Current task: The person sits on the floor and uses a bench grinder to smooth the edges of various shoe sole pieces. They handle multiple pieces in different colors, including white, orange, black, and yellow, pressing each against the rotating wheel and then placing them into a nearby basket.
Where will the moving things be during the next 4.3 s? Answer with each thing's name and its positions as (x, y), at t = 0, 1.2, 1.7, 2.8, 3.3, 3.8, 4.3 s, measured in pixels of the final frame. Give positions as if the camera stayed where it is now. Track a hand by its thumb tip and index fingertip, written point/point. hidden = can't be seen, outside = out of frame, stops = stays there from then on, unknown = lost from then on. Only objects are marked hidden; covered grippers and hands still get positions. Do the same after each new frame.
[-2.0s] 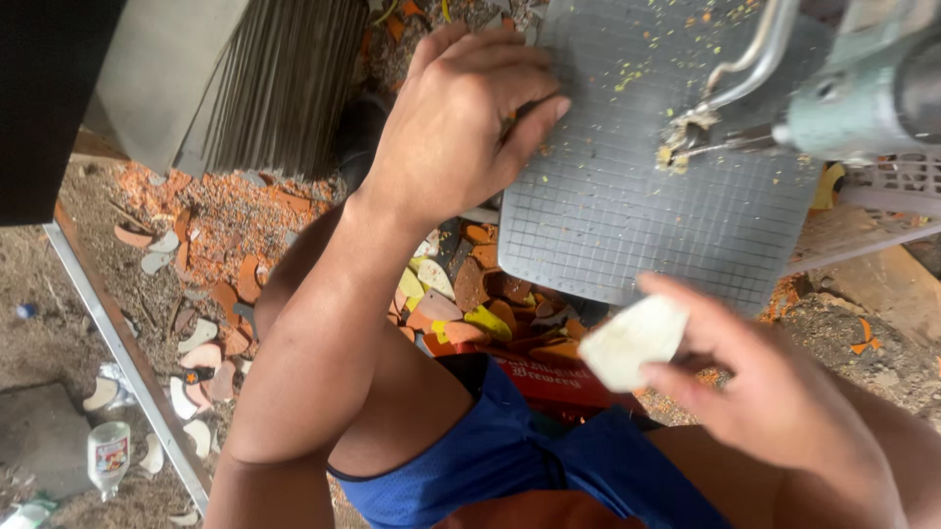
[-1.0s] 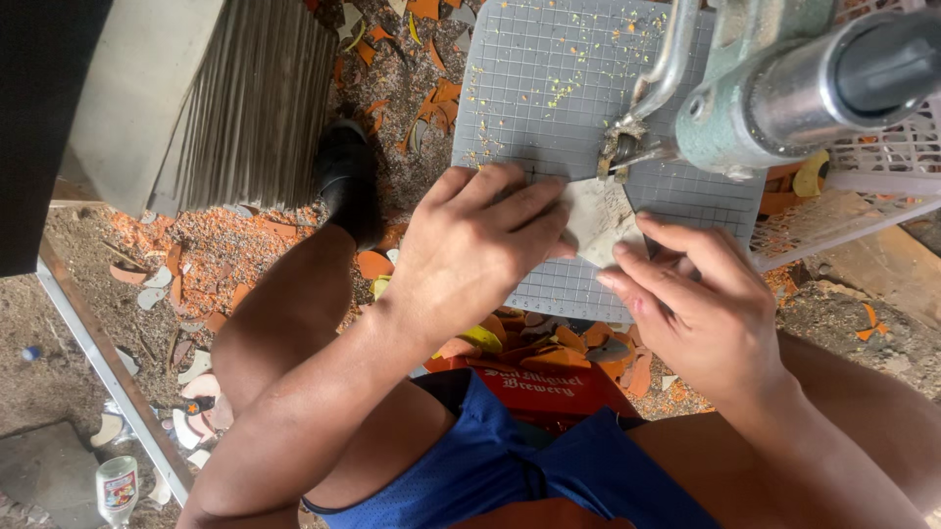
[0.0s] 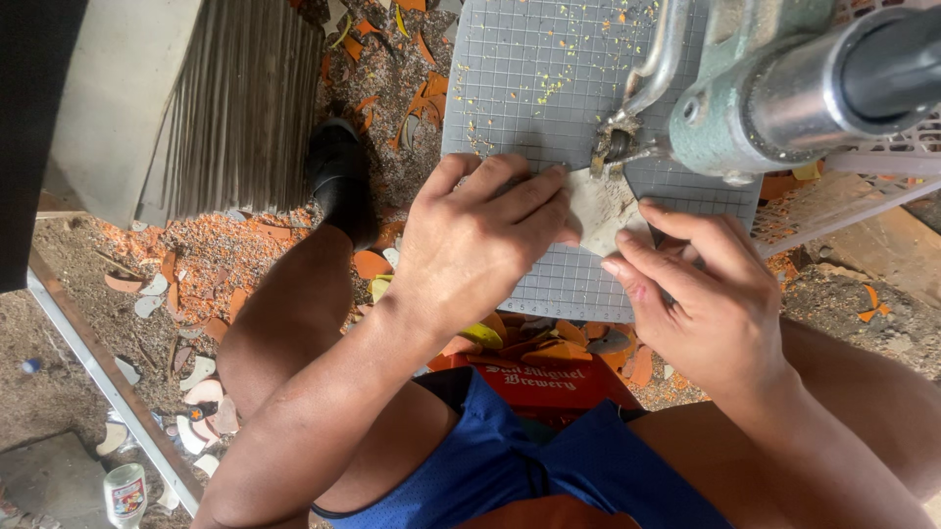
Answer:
white sole piece: (603, 210) (592, 195) (586, 186) (589, 171) (591, 155) (593, 139) (599, 117)
left hand: (563, 236)/(556, 214) (551, 204)/(551, 164) (545, 188)/(552, 148) (623, 261)/(558, 197) (602, 229)/(562, 177) (598, 218)/(563, 161) (586, 214)/(565, 152)
right hand: (615, 264)/(621, 232) (592, 247)/(601, 217) (584, 239)/(597, 208) (623, 219)/(647, 149) (630, 208)/(664, 120) (633, 202)/(672, 126) (633, 203)/(664, 176)

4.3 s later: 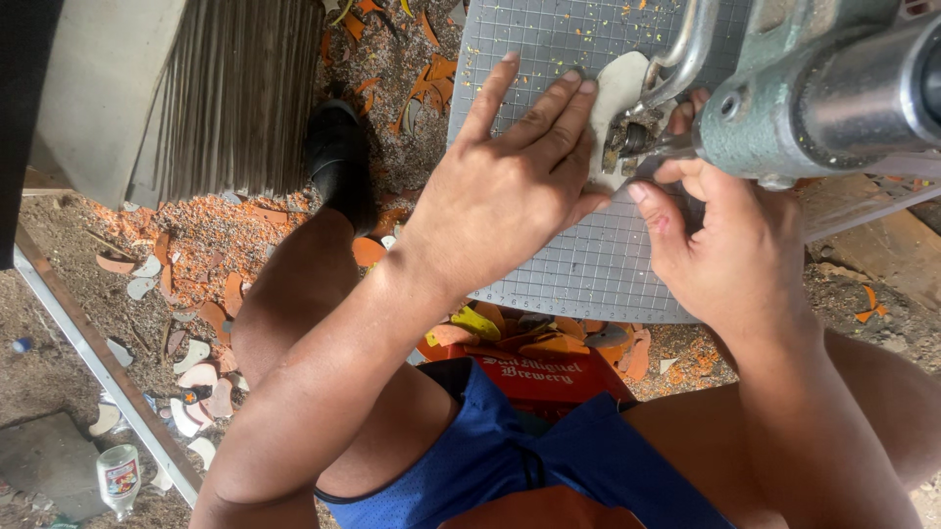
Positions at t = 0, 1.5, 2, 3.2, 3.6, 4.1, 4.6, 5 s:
white sole piece: (612, 106) (628, 85) (649, 58) hidden hidden hidden hidden hidden
orange sole piece: hidden hidden hidden hidden (609, 302) (602, 266) (616, 228) (620, 214)
left hand: (596, 205)/(577, 142) (581, 181)/(587, 111) (602, 47)/outside (445, 88)/(412, 104) (481, 103)/(452, 108) (552, 285)/(545, 248) (604, 288)/(579, 220) (608, 271)/(582, 206)
right hand: (644, 194)/(676, 168) (647, 185)/(654, 163) (762, 129)/(786, 93) (530, 361)/(523, 352) (635, 323)/(611, 247) (633, 338)/(627, 280) (634, 300)/(640, 241) (632, 283)/(641, 228)

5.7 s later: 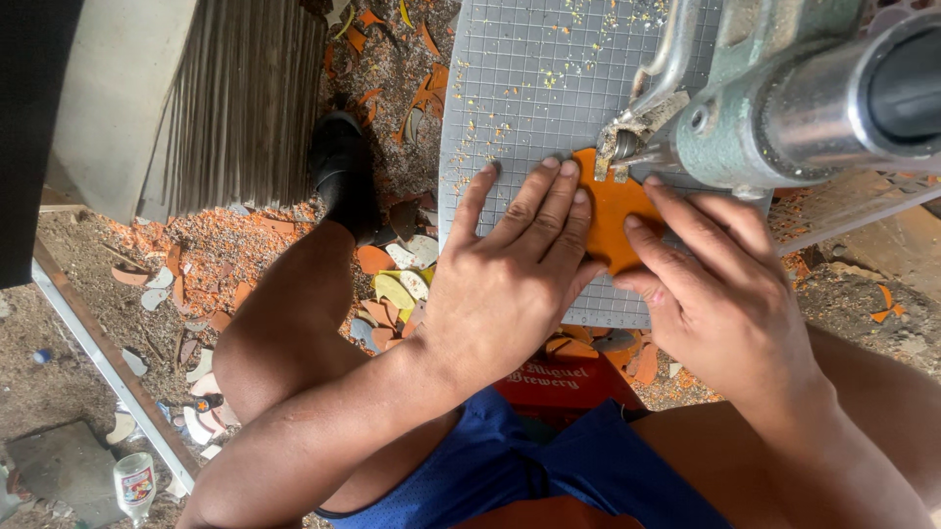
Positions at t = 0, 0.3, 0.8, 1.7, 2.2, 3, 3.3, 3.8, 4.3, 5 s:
orange sole piece: (617, 212) (613, 207) (602, 196) (597, 174) (598, 163) (592, 143) (594, 132) (598, 117) (606, 100) (627, 39)
left hand: (596, 272)/(577, 199) (586, 261)/(576, 182) (553, 227)/(575, 164) (593, 242)/(560, 197) (589, 226)/(561, 186) (573, 206)/(562, 148) (573, 192)/(566, 133) (570, 181)/(569, 119) (573, 161)/(579, 109) (559, 85)/(608, 59)
right hand: (632, 274)/(635, 230) (626, 267)/(631, 222) (600, 257)/(618, 211) (667, 197)/(655, 185) (654, 195)/(656, 174) (639, 187)/(648, 169) (636, 183)/(646, 163) (640, 186)/(649, 166) (644, 179)/(648, 164) (645, 165)/(664, 111)

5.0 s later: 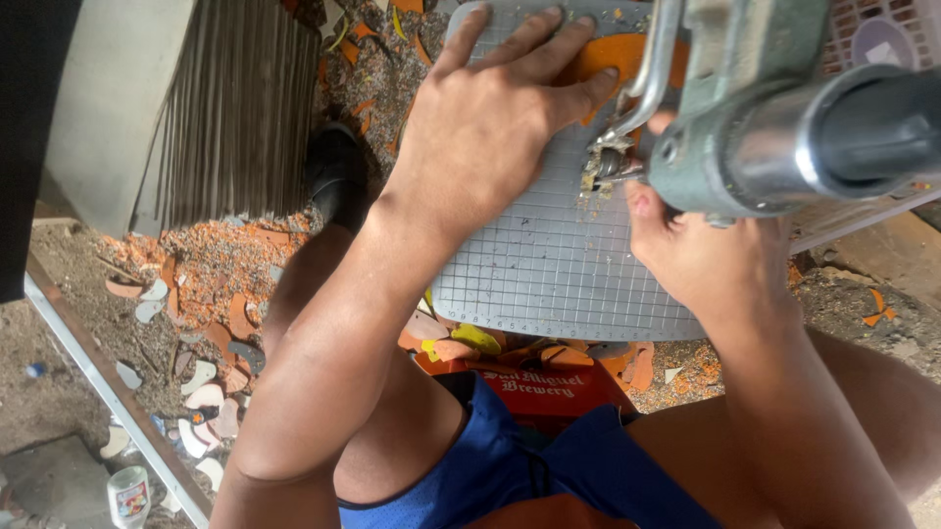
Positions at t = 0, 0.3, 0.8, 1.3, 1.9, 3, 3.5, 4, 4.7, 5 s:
orange sole piece: (617, 62) (566, 47) (502, 215) (901, 163) hidden hidden hidden hidden hidden hidden
orange sole piece: hidden hidden hidden hidden hidden (631, 307) (615, 292) (575, 271) (598, 235) (601, 232)
left hand: (553, 104)/(600, 80) (518, 118)/(526, 89) (473, 257)/(481, 193) (539, 233)/(514, 226) (510, 213)/(497, 201) (515, 211)/(505, 204) (522, 238)/(518, 219) (560, 334)/(538, 253) (613, 299)/(563, 219) (619, 295)/(567, 217)
right hand: (635, 179)/(653, 129) (678, 160)/(689, 119) (703, 237)/(719, 209) (907, 201)/(902, 177) (565, 357)/(571, 338) (679, 301)/(659, 262) (701, 353)/(683, 337) (611, 327)/(604, 290) (646, 276)/(632, 255) (642, 274)/(631, 254)

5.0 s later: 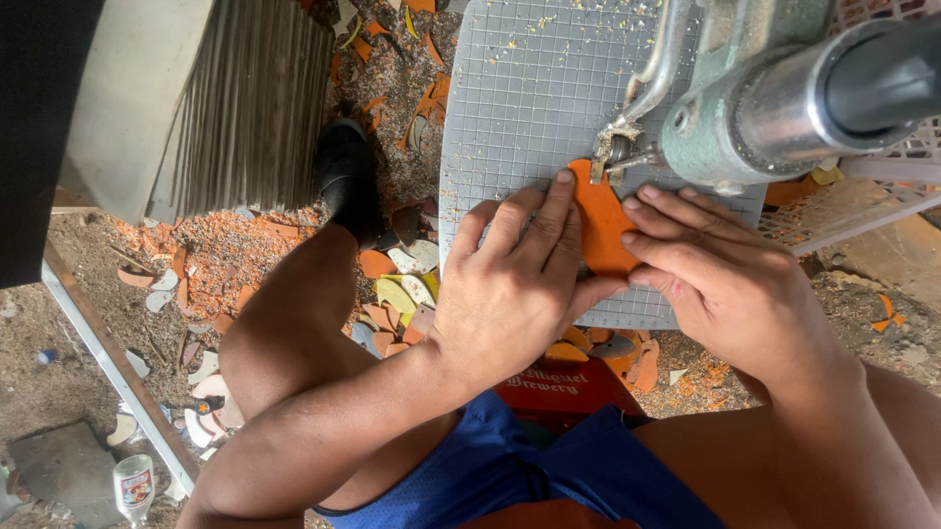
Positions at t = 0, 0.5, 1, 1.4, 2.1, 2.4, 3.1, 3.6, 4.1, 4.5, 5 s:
orange sole piece: (603, 219) (603, 216) (608, 214) (602, 208) (596, 202) (591, 188) (585, 173) (582, 163) (585, 149) (585, 147) (586, 140)
left hand: (620, 283)/(568, 203) (621, 277)/(567, 205) (622, 276)/(572, 195) (606, 271)/(569, 192) (579, 254)/(565, 183) (575, 245)/(570, 160) (555, 234)/(560, 162) (560, 235)/(554, 169) (570, 211)/(552, 162) (566, 197)/(560, 150) (566, 188)/(564, 141)
right hand: (645, 263)/(633, 242) (662, 254)/(642, 239) (662, 251)/(642, 236) (643, 249)/(629, 233) (617, 239)/(626, 219) (620, 222)/(624, 207) (614, 219)/(618, 198) (606, 227)/(640, 165) (604, 221)/(641, 165) (603, 213)/(639, 157) (601, 204)/(636, 149)

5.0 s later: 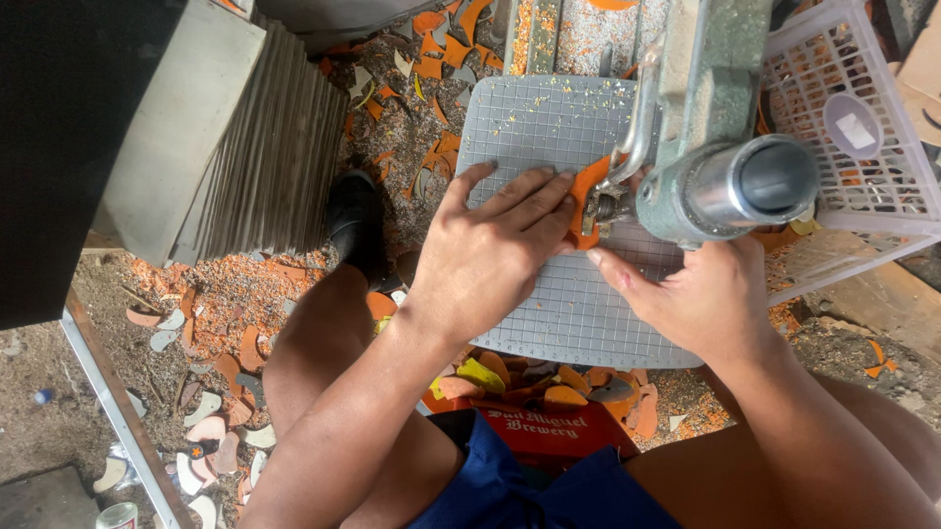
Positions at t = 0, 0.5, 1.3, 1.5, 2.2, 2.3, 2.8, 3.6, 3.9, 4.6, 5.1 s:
orange sole piece: (584, 203) (586, 191) (592, 169) (591, 167) (604, 112) (601, 109) hidden hidden hidden hidden hidden
left hand: (567, 244)/(564, 204) (564, 239)/(565, 194) (563, 218)/(568, 184) (563, 214)/(569, 186) (531, 133)/(585, 89) (531, 124)/(573, 66) (478, 139)/(479, 130) (471, 182)/(469, 178) (479, 191)/(478, 179) (533, 336)/(550, 295) (569, 315)/(557, 261)
right hand: (598, 258)/(628, 212) (613, 250)/(632, 204) (608, 252)/(632, 197) (606, 250)/(633, 195) (668, 162)/(689, 126) (659, 130)/(677, 89) (815, 214)/(830, 189) (570, 393)/(561, 384) (586, 442)/(558, 429) (632, 320)/(629, 285) (604, 336)/(612, 270)

